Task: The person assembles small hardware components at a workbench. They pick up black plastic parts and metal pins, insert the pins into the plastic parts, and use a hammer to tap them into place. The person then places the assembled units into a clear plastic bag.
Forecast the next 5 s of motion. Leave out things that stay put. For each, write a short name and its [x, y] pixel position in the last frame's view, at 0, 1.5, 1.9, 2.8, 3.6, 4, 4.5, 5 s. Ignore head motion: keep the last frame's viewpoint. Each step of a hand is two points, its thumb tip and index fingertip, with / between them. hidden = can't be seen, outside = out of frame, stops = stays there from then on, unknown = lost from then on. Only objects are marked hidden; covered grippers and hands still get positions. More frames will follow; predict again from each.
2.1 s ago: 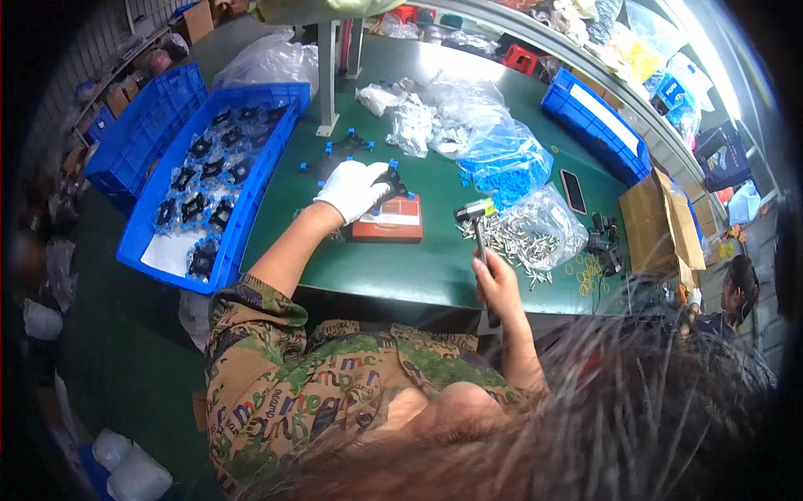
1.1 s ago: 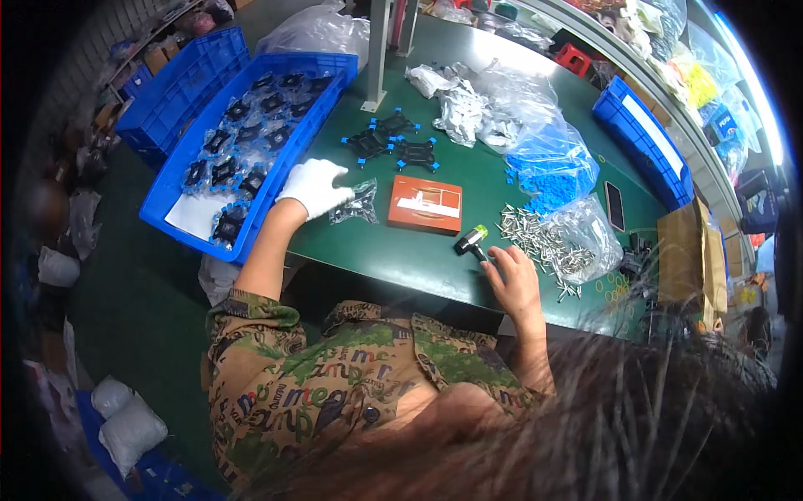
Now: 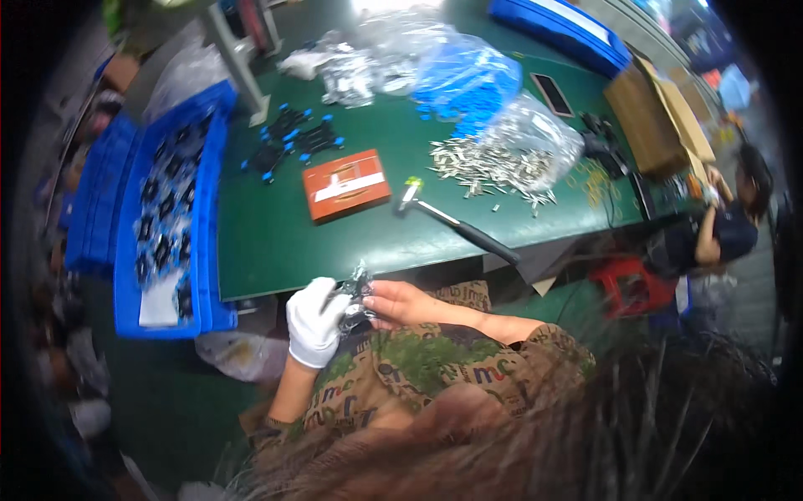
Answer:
black X-shaped bracket: [355, 302] [327, 227] [332, 258] [350, 233] [351, 235] [352, 234] [349, 226] [373, 226]
small clear plastic wrapper: [358, 291] [504, 78] [408, 64] hidden hidden hidden hidden hidden
left hand: [337, 311]/[343, 294] [327, 234]/[324, 226] [331, 262]/[328, 253] [345, 235]/[349, 223] [344, 231]/[348, 222] [335, 227]/[347, 221] [337, 224]/[340, 207] [367, 210]/[374, 200]
right hand: [366, 301]/[356, 304] [466, 101]/[473, 96] [410, 61]/[411, 60] [474, 158]/[471, 153] [439, 138]/[431, 131] [504, 214]/[502, 205] [496, 219]/[494, 216] [492, 189]/[486, 185]

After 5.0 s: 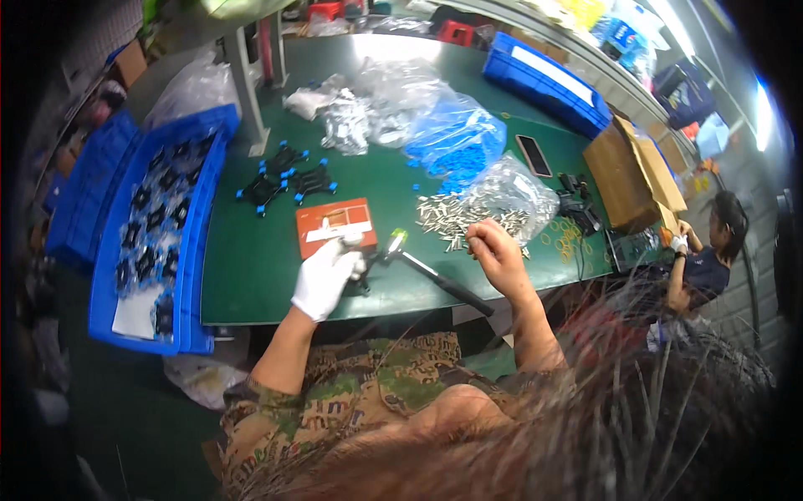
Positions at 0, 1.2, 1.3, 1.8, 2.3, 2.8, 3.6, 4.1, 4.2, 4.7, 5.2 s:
black X-shaped bracket: [359, 269] [377, 330] [378, 332] hidden hidden hidden hidden hidden hidden hidden hidden
small metal pin: [472, 247] [373, 317] [374, 321] [374, 348] [370, 347] [371, 343] [373, 342] [373, 340] [376, 341] hidden hidden
small blue plastic cap: hidden hidden hidden hidden hidden hidden hidden hidden [385, 295] [386, 346] [385, 355]
left hand: [354, 253]/[360, 245] [373, 326]/[382, 332] [374, 331]/[382, 337] [371, 359]/[374, 357] [371, 353]/[371, 367] [371, 349]/[376, 360] [370, 361]/[374, 360] [376, 355]/[375, 361] [375, 357]/[376, 364] [385, 362]/[376, 364] [385, 371]/[375, 373]
right hand: [473, 241]/[468, 237] [387, 309]/[371, 295] [384, 313]/[370, 300] [382, 345]/[371, 334] [376, 348]/[368, 338] [374, 344]/[367, 335] [406, 181]/[426, 186] [390, 239]/[404, 237] [387, 302]/[402, 296] [394, 346]/[399, 345] [390, 360]/[403, 360]

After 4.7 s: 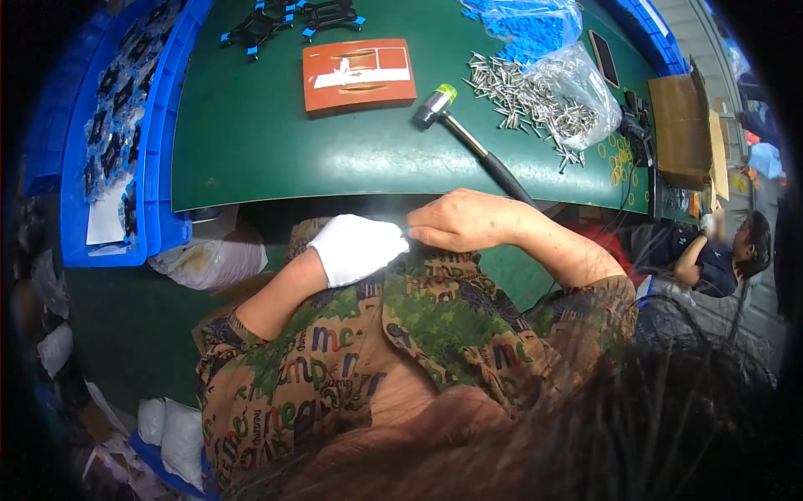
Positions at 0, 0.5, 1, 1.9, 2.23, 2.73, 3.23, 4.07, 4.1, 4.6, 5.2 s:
black X-shaped bracket: hidden hidden hidden [414, 218] [416, 214] [419, 210] [417, 227] [403, 237] [402, 237] [394, 243] [394, 235]
small metal pin: hidden hidden hidden hidden [500, 112] [435, 195] hidden hidden hidden [397, 209] [398, 206]
left hand: [400, 251]/[388, 250] [398, 260]/[384, 259] [374, 256]/[381, 252] [410, 216]/[422, 212] [413, 208]/[425, 207] [416, 207]/[422, 208] [412, 219]/[412, 224] [401, 242]/[408, 246] [399, 243]/[408, 246] [391, 235]/[397, 235] [391, 227]/[396, 231]
right hand: [418, 236]/[422, 233] [409, 252]/[423, 251] [408, 233]/[419, 234] [502, 132]/[499, 124] [506, 129]/[504, 121] [452, 197]/[448, 196] [427, 207]/[424, 198] [420, 224]/[408, 212] [419, 225]/[407, 212] [521, 64]/[517, 60] [504, 61]/[498, 55]

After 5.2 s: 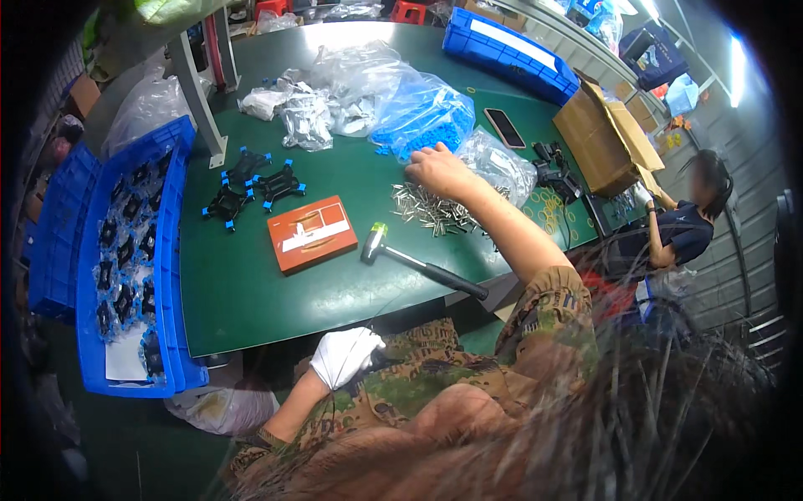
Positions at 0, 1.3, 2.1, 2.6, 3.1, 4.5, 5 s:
black X-shaped bracket: [376, 353] hidden hidden [358, 344] [380, 346] [385, 355] [389, 361]
small blue plastic cap: hidden [386, 341] [388, 354] [390, 363] [392, 371] hidden hidden
left hand: [372, 347]/[378, 350] [386, 362]/[383, 364] [392, 365]/[392, 375] [348, 363]/[359, 329] [375, 341]/[385, 325] [377, 346]/[386, 350] [381, 354]/[392, 359]
right hand: [420, 179]/[414, 176] [396, 344]/[395, 340] [391, 356]/[403, 360] [448, 241]/[447, 234] [449, 231]/[449, 227] [393, 332]/[375, 327] [389, 336]/[373, 329]

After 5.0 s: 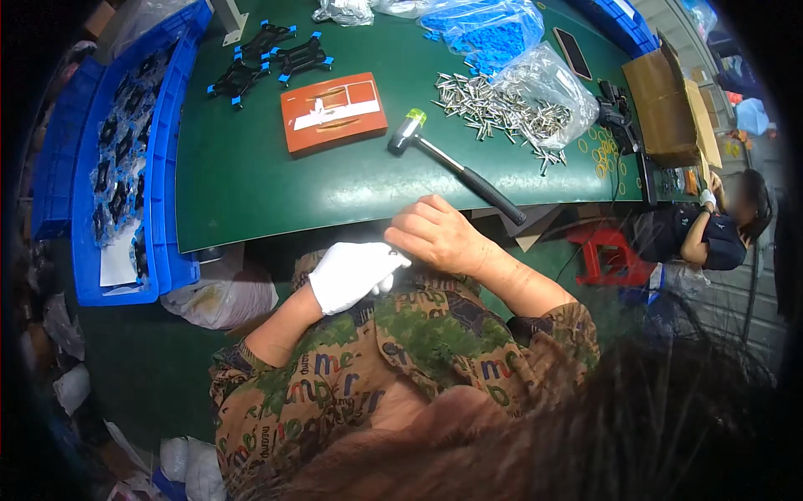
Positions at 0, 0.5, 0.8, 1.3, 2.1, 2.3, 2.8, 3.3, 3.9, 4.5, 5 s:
black X-shaped bracket: [400, 272] [393, 267] [391, 264] [391, 263] [389, 264] [385, 273] hidden hidden hidden [399, 292] [394, 261]
small metal pin: [393, 249] [389, 236] [387, 233] [388, 233] [389, 230] [382, 236] hidden hidden hidden hidden hidden
small blue plastic cap: hidden hidden hidden [413, 60] [383, 112] [373, 132] [402, 246] [410, 268] [415, 281] [421, 267] [426, 256]
left hand: [394, 262]/[405, 270] [390, 248]/[399, 257] [387, 246]/[396, 255] [388, 246]/[398, 255] [388, 243]/[396, 253] [386, 248]/[393, 262] [401, 261]/[394, 275] [407, 284]/[398, 291] [411, 296]/[395, 298] [399, 271]/[403, 280] [384, 251]/[401, 243]
right hand: [406, 243]/[390, 232] [494, 90]/[495, 84] [488, 69]/[491, 67] [458, 63]/[460, 58] [414, 56]/[426, 60] [389, 134]/[385, 133] [413, 251]/[422, 248] [423, 271]/[434, 267] [425, 284]/[432, 288] [424, 278]/[433, 278] [484, 143]/[478, 136]

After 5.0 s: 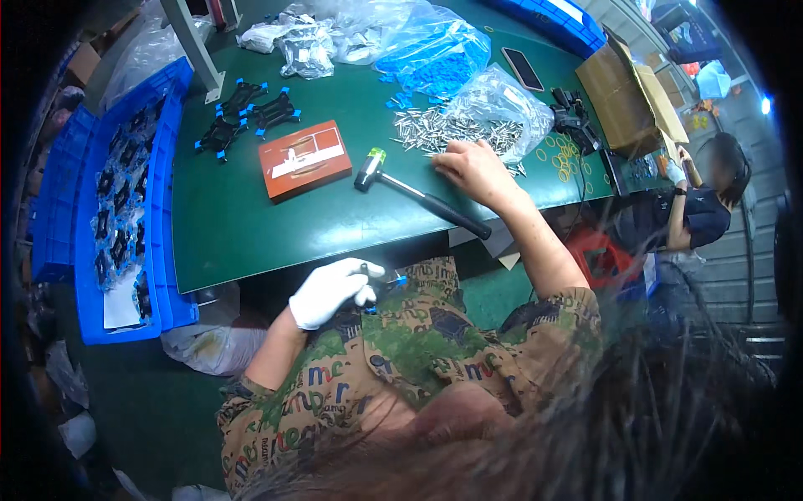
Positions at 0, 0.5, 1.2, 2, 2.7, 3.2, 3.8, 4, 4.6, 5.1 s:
black X-shaped bracket: [373, 288] [379, 288] [381, 282] [374, 306] [374, 314] [369, 311] [361, 308] [362, 308] [376, 307] [371, 310]
small metal pin: hidden hidden [373, 250] hidden hidden [367, 274] [360, 269] [359, 269] [375, 266] [368, 269]
small blue plastic cap: [371, 309] [380, 310] [377, 310] [369, 325] [362, 340] [355, 331] [348, 328] [349, 329] [354, 330] [358, 331]
small blue plastic cap: [401, 281] [406, 279] [403, 294] [400, 310] [401, 315] [395, 311] [387, 308] [387, 307] [403, 308] [397, 309]
left hand: [362, 279]/[378, 272] [372, 278]/[387, 273] [375, 265]/[371, 272] [368, 283]/[378, 289] [366, 293]/[373, 297] [365, 290]/[369, 294] [359, 287]/[366, 289] [358, 287]/[365, 291] [374, 279]/[378, 291] [368, 280]/[372, 293]
right hand: [443, 170]/[437, 164] [444, 167]/[442, 162] [385, 259]/[381, 256] [376, 269]/[364, 264] [372, 277]/[361, 270] [423, 144]/[420, 136] [386, 108]/[397, 103] [381, 99]/[392, 96] [381, 84]/[391, 83] [377, 94]/[383, 90]

